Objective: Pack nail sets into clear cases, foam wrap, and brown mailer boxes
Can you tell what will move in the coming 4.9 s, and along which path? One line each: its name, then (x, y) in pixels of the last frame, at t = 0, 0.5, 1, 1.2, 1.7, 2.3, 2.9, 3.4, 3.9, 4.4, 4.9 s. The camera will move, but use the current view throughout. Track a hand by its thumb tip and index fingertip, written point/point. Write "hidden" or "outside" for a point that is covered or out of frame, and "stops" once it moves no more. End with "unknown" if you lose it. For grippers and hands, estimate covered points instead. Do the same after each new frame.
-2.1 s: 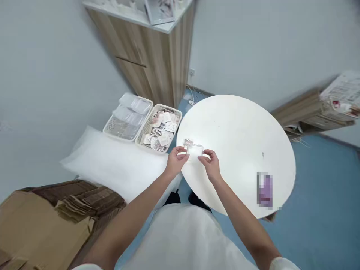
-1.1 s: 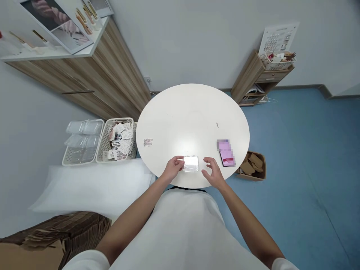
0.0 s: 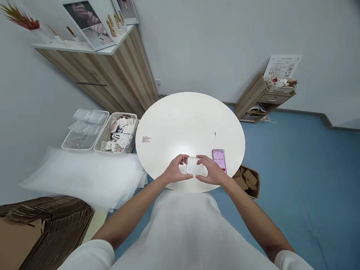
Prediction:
clear plastic hinged case: (195, 166) (198, 164) (195, 166) (195, 167) (193, 162) (192, 163) (193, 161) (192, 160) (190, 157) (191, 161) (189, 161)
left hand: (192, 178)/(191, 158) (195, 177)/(193, 155) (192, 178)/(192, 156) (192, 179)/(192, 158) (192, 175)/(190, 156) (186, 164)/(187, 162) (187, 166)/(187, 164) (187, 165)/(186, 164) (183, 165)/(184, 159) (184, 168)/(185, 162) (184, 169)/(185, 162)
right hand: (199, 177)/(197, 166) (202, 175)/(201, 163) (199, 176)/(197, 163) (198, 179)/(197, 165) (196, 170)/(196, 158) (198, 161)/(196, 156) (201, 150)/(196, 151) (200, 169)/(199, 162) (197, 166)/(197, 159) (197, 169)/(197, 163) (197, 170)/(196, 162)

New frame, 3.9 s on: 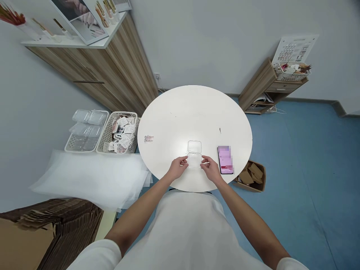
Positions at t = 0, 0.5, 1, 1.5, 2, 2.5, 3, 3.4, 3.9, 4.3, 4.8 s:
press-on nail set card: (149, 139) (149, 139) (149, 139) (149, 139) (149, 139) (149, 140) (148, 139) (150, 141) (175, 157) (195, 167) (195, 164)
left hand: (188, 165)/(188, 158) (189, 167)/(190, 161) (189, 168)/(189, 160) (176, 168)/(177, 162) (146, 150)/(144, 142) (146, 144)/(146, 135) (145, 144)/(146, 135) (147, 147)/(147, 136) (169, 165)/(172, 150) (189, 174)/(191, 161) (190, 170)/(192, 158)
right hand: (202, 165)/(202, 157) (202, 167)/(202, 161) (202, 168)/(200, 160) (198, 161)/(197, 154) (163, 153)/(162, 148) (151, 144)/(154, 135) (152, 144)/(154, 135) (154, 147)/(154, 135) (181, 164)/(181, 151) (199, 176)/(199, 163) (198, 171)/(199, 159)

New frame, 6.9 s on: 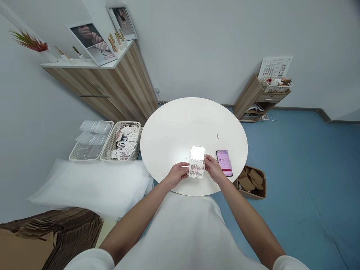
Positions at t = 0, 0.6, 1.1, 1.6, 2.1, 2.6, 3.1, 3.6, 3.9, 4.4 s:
clear plastic hinged case: (197, 163) (196, 166) (200, 165) (204, 165) (199, 162) (171, 154) (150, 147) stops
press-on nail set card: (196, 170) (196, 166) (201, 166) (204, 166) (199, 163) (171, 155) (150, 147) stops
left hand: (189, 168)/(189, 166) (188, 166)/(188, 164) (197, 169)/(193, 163) (201, 170)/(197, 163) (196, 167)/(192, 161) (166, 159)/(165, 152) (147, 152)/(146, 145) (149, 152)/(146, 145) (149, 152)/(143, 145) (149, 156)/(143, 150)
right hand: (205, 159)/(202, 156) (204, 163)/(201, 161) (208, 167)/(205, 163) (211, 167)/(208, 165) (205, 173)/(201, 161) (175, 162)/(172, 154) (154, 152)/(151, 146) (156, 152)/(153, 145) (155, 154)/(154, 144) (166, 166)/(164, 160)

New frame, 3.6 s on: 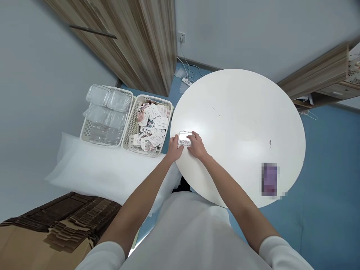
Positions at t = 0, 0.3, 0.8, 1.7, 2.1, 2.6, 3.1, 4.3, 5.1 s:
white foam wrap sheet: hidden hidden hidden hidden (142, 181) (134, 180) (136, 179) (180, 173) (233, 169)
left hand: (182, 146)/(178, 134) (182, 148)/(174, 134) (183, 153)/(173, 142) (176, 198)/(172, 192) (153, 199)/(146, 192) (144, 191)/(136, 182) (143, 192)/(139, 183) (176, 183)/(161, 171) (217, 175)/(211, 161)
right hand: (190, 148)/(187, 138) (190, 151)/(189, 137) (207, 174)/(204, 166) (208, 187)/(203, 185) (168, 190)/(162, 179) (147, 180)/(145, 169) (144, 172)/(143, 164) (203, 175)/(198, 170) (246, 178)/(249, 167)

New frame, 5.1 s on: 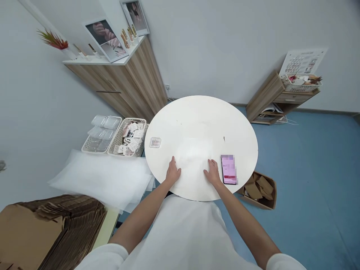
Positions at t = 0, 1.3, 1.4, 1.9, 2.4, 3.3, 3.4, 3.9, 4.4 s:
clear plastic hinged case: (155, 143) (154, 143) (155, 143) (157, 143) (179, 150) (197, 171) (196, 171) (194, 174) (194, 174)
press-on nail set card: (155, 143) (154, 144) (155, 144) (157, 144) (178, 150) (197, 171) (196, 171) (194, 174) (194, 174)
left hand: (179, 169)/(173, 157) (154, 152)/(151, 144) (151, 150)/(148, 143) (153, 150)/(153, 144) (173, 158)/(175, 150) (188, 178)/(191, 170) (189, 179)/(191, 171) (185, 187)/(187, 183) (181, 186)/(184, 187)
right hand: (206, 170)/(208, 160) (177, 161)/(176, 156) (169, 155)/(168, 149) (162, 152)/(159, 144) (188, 163)/(184, 153) (205, 183)/(200, 173) (205, 183)/(200, 173) (201, 188)/(201, 186) (197, 193)/(196, 192)

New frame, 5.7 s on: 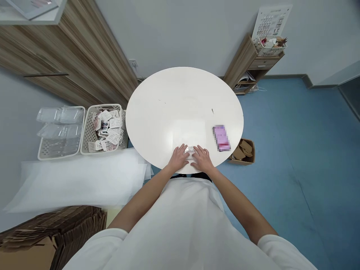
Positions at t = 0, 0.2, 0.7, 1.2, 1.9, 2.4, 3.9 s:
white foam wrap sheet: (189, 140) (190, 140) (189, 147) (187, 147) (188, 148) (188, 148) (183, 140)
left hand: (188, 162)/(190, 157) (188, 161)/(190, 156) (189, 164)/(190, 161) (185, 152)/(185, 148) (185, 161)/(189, 156) (184, 154)/(190, 151) (192, 158)/(192, 147)
right hand: (193, 164)/(193, 158) (194, 160)/(193, 155) (192, 164)/(191, 160) (193, 151)/(192, 147) (198, 159)/(195, 153) (197, 153)/(194, 150) (191, 144)/(189, 144)

